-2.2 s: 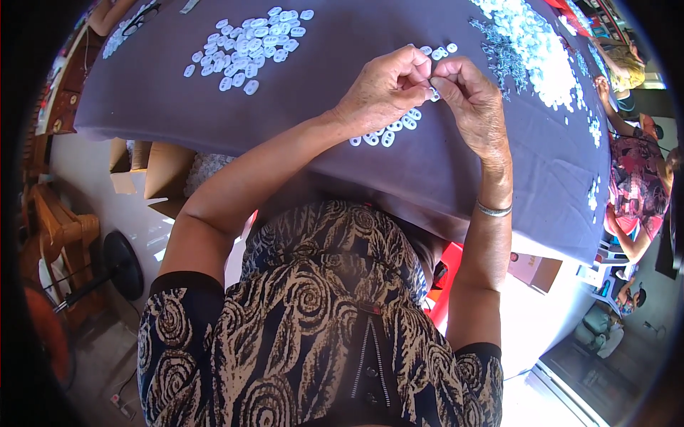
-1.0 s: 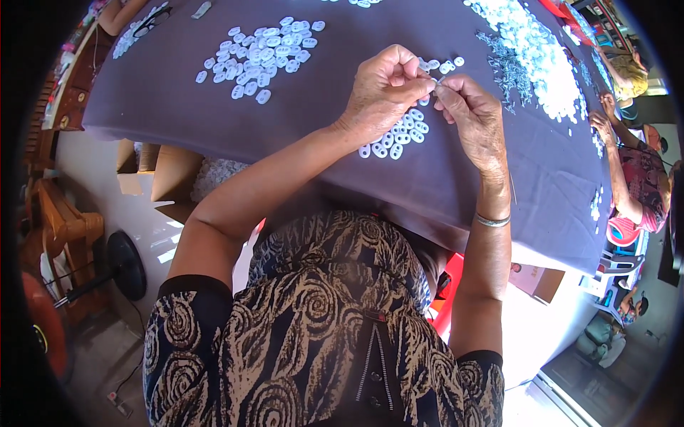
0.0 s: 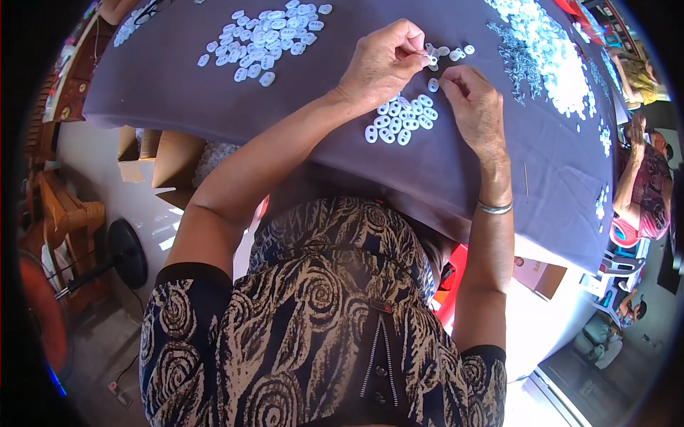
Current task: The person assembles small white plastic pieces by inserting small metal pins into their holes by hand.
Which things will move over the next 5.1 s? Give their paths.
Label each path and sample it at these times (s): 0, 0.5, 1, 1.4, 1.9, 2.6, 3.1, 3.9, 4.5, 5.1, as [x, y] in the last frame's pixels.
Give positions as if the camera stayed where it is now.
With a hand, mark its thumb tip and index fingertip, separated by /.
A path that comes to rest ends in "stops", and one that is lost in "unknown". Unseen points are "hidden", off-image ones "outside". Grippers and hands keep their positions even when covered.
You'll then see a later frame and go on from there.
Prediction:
white oval plastic shell: [433, 84] [443, 78] [454, 72] [451, 76] [450, 78] [445, 80] [440, 79] [440, 78] [442, 80] [440, 86]
small white plastic insert: [432, 61] [431, 53] [444, 88] [444, 92] [444, 92] [444, 90] [439, 88] hidden hidden hidden
small bent metal pin: [420, 54] [420, 47] [438, 82] hidden hidden hidden [430, 68] [421, 61] [425, 57] [430, 61]
left hand: [427, 59]/[418, 51] [423, 55]/[413, 48] [437, 86]/[433, 69] [436, 90]/[435, 71] [437, 90]/[435, 71] [434, 87]/[434, 70] [431, 85]/[430, 66] [428, 79]/[428, 55] [438, 76]/[440, 62] [437, 78]/[442, 62]
right hand: [446, 80]/[449, 76] [428, 84]/[430, 74] [460, 70]/[455, 66] [457, 73]/[452, 67] [455, 75]/[451, 68] [450, 77]/[446, 73] [444, 77]/[442, 73] [433, 89]/[437, 70] [431, 86]/[436, 68] [420, 88]/[438, 83]

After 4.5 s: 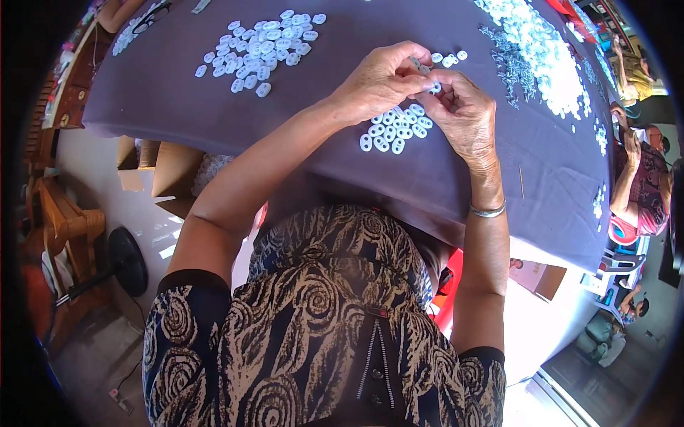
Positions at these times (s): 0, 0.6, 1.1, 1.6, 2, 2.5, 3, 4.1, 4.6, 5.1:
white oval plastic shell: [435, 88] [432, 94] [432, 94] [428, 92] [424, 91] [420, 89] [427, 89] [455, 85] [450, 81] [449, 74]
small bent metal pin: [418, 65] [423, 69] [424, 71] [430, 87] [467, 95] [467, 95] [467, 95] hidden hidden hidden
left hand: [431, 83]/[433, 69] [430, 86]/[435, 69] [427, 86]/[437, 73] [456, 88]/[460, 79] [431, 75]/[439, 87] [425, 46]/[453, 82] [415, 55]/[459, 71] [438, 76]/[449, 70] [445, 84]/[450, 70] [443, 74]/[445, 65]
right hand: [425, 94]/[430, 76] [414, 96]/[431, 90] [414, 93]/[426, 88] [414, 89]/[413, 81] [397, 100]/[397, 93] [402, 93]/[412, 82] [406, 94]/[419, 85] [441, 91]/[449, 83] [449, 92]/[450, 84] [451, 82]/[448, 77]

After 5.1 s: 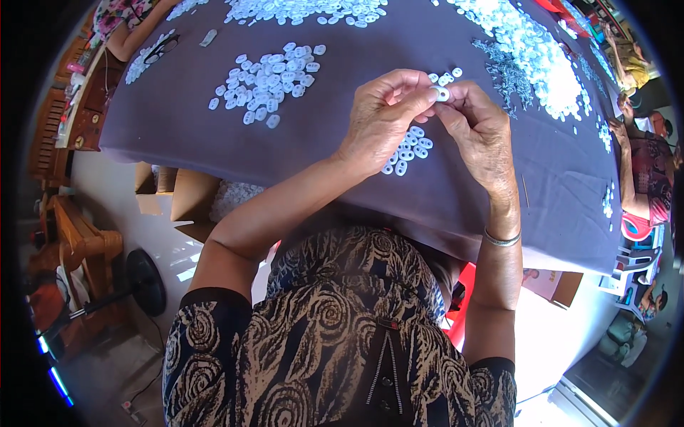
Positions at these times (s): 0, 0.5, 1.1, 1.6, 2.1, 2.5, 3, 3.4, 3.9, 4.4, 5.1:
white oval plastic shell: [440, 94] [444, 96] [443, 98] [439, 105] [432, 91] [433, 89] [429, 86] [425, 88] stops
left hand: [435, 95]/[436, 86] [434, 91]/[439, 87] [427, 86]/[438, 85] [435, 98]/[441, 97] [430, 91]/[432, 85] [428, 92]/[433, 82] [424, 88]/[431, 82] [420, 90]/[425, 85] [416, 81]/[421, 77] [419, 86]/[425, 83] [418, 87]/[425, 87]
right hand: [443, 102]/[440, 96] [457, 95]/[444, 90] [458, 96]/[448, 99] [454, 99]/[444, 102] [440, 101]/[436, 98] [438, 99]/[437, 96] [435, 95]/[434, 93] [433, 95]/[431, 95] [437, 94]/[434, 92] [429, 98]/[426, 97] [426, 101]/[426, 101]

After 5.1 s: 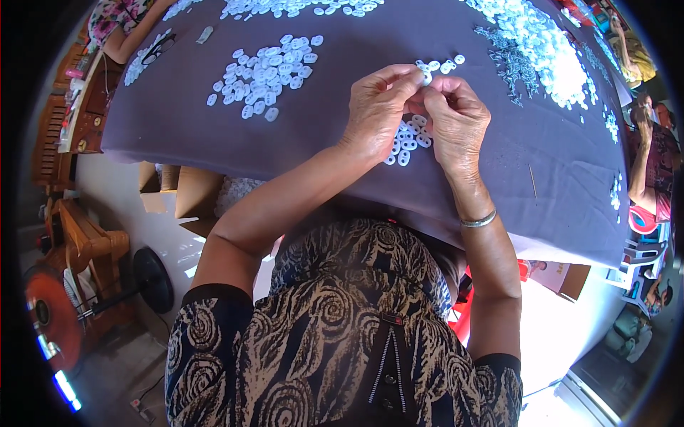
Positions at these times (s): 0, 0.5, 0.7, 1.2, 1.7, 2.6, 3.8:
white oval plastic shell: [425, 77] [419, 66] [423, 69] [425, 73] [426, 76] [426, 70] [455, 88]
left hand: [419, 75]/[427, 74] [410, 60]/[412, 59] [414, 64]/[420, 63] [418, 71]/[426, 70] [418, 75]/[426, 75] [418, 64]/[428, 65] [449, 81]/[458, 92]
right hand: [429, 89]/[428, 89] [435, 81]/[434, 80] [432, 82]/[430, 79] [431, 83]/[428, 82] [432, 87]/[430, 87] [494, 96]/[493, 95] [514, 152]/[511, 155]

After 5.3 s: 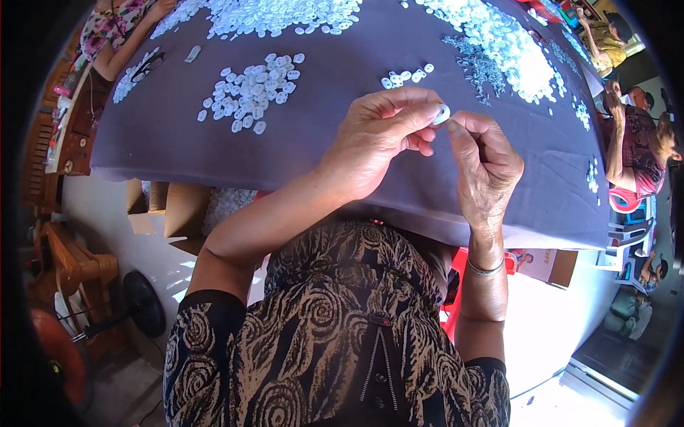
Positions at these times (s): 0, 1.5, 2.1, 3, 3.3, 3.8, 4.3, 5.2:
white oval plastic shell: [440, 114] [422, 108] [438, 122] [440, 133] stops
thin metal needle: [450, 120] hidden [447, 131] [448, 129] [450, 131] hidden hidden [445, 133]
left hand: [431, 109]/[443, 104] [421, 102]/[428, 102] [431, 116]/[440, 111] [433, 128]/[443, 124] [433, 127]/[442, 125] [434, 129]/[441, 127] [438, 131]/[444, 134] [438, 125]/[443, 126]

